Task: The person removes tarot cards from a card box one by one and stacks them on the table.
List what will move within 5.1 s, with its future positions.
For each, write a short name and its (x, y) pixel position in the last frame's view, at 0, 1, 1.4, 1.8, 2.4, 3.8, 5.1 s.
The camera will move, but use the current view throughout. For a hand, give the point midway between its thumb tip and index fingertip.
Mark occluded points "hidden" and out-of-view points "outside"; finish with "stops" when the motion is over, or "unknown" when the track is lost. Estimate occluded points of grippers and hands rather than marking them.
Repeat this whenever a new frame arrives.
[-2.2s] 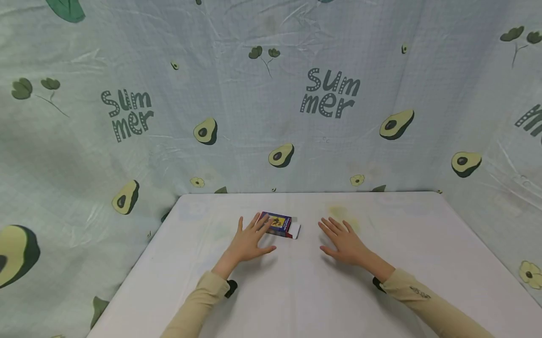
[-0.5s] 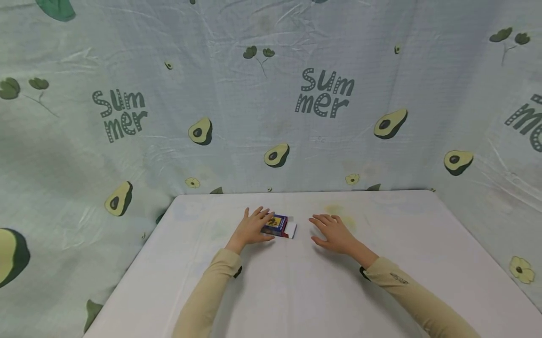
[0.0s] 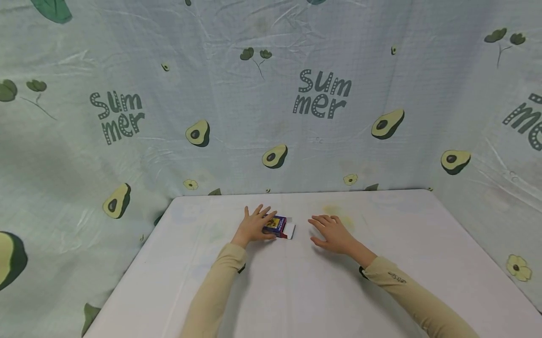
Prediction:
purple tarot card box: (271, 224) (272, 226) (271, 226) (270, 224) (274, 224) (270, 237) (280, 246)
left hand: (272, 225) (274, 227) (273, 228) (272, 227) (276, 226) (273, 239) (284, 249)
right hand: (305, 230) (307, 232) (307, 232) (307, 232) (311, 232) (311, 237) (301, 248)

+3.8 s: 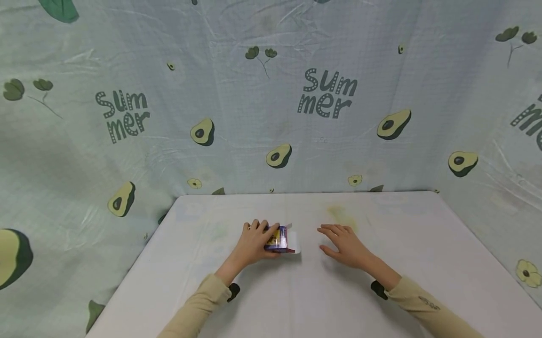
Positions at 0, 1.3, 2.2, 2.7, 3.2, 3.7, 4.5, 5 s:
purple tarot card box: (274, 238) (283, 247) (286, 252) (287, 254) (287, 256) (287, 257) (284, 258) (280, 257)
left hand: (276, 240) (287, 250) (288, 254) (290, 256) (291, 258) (290, 259) (287, 259) (284, 260)
right hand: (315, 238) (305, 249) (299, 253) (298, 254) (298, 257) (298, 258) (299, 257) (304, 253)

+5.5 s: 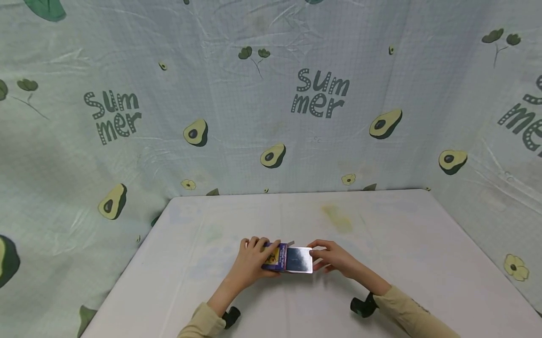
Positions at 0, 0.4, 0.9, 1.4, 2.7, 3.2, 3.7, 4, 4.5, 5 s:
purple tarot card box: (272, 257) (267, 256) (260, 257) (257, 259) (264, 257) (266, 258) stops
blue-backed tarot card: (296, 259) (301, 259) (306, 257) (310, 254) (312, 222) (311, 220) (310, 224) stops
left hand: (276, 258) (272, 258) (263, 259) (260, 261) (268, 260) stops
right hand: (304, 252) (312, 252) (319, 249) (324, 247) (320, 234) (318, 230) (317, 231) (318, 232) (320, 232) (323, 232)

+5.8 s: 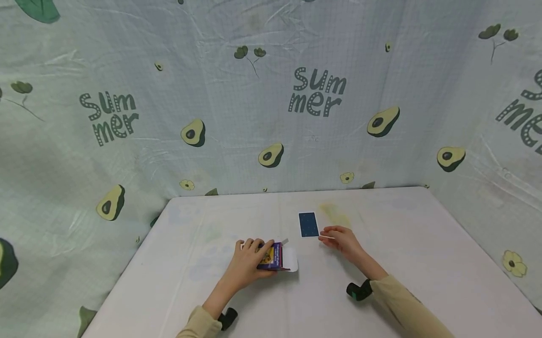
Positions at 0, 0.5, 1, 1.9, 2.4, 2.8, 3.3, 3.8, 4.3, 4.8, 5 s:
purple tarot card box: (268, 256) (267, 256) (269, 257) (274, 255) (277, 256) stops
left hand: (272, 257) (272, 257) (274, 259) (280, 256) (282, 257) (283, 258) stops
right hand: (322, 230) (319, 239) (316, 243) (307, 246) (299, 250) (294, 254) stops

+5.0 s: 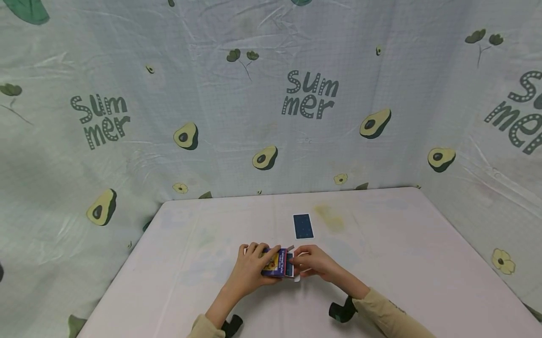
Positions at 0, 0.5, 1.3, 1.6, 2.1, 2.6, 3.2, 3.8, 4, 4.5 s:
purple tarot card box: (272, 262) (271, 262) (268, 261) (269, 261) (267, 260) (264, 260) stops
blue-backed tarot card: (290, 265) (290, 265) (291, 264) (293, 263) (297, 262) (300, 262) (304, 256) (309, 246) (310, 242) (311, 232)
left hand: (278, 264) (276, 264) (274, 263) (273, 262) (272, 261) (269, 261) stops
right hand: (287, 259) (289, 256) (297, 252) (300, 252) (307, 250) (313, 251) (319, 246) (325, 243) (326, 240) (325, 236)

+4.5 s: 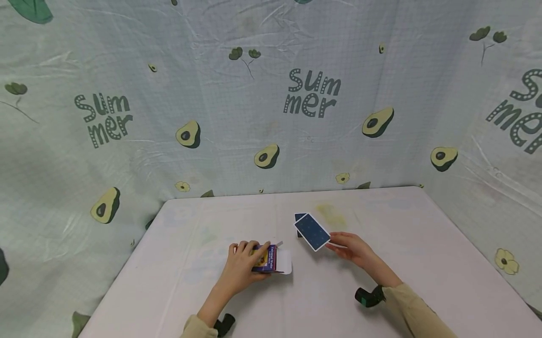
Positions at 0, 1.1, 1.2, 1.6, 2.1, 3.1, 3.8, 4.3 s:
blue-backed tarot card: (313, 232) (311, 218) (312, 217) (309, 217) (307, 219) (305, 223) stops
right hand: (327, 235) (322, 225) (321, 225) (316, 225) (315, 226) (312, 229) stops

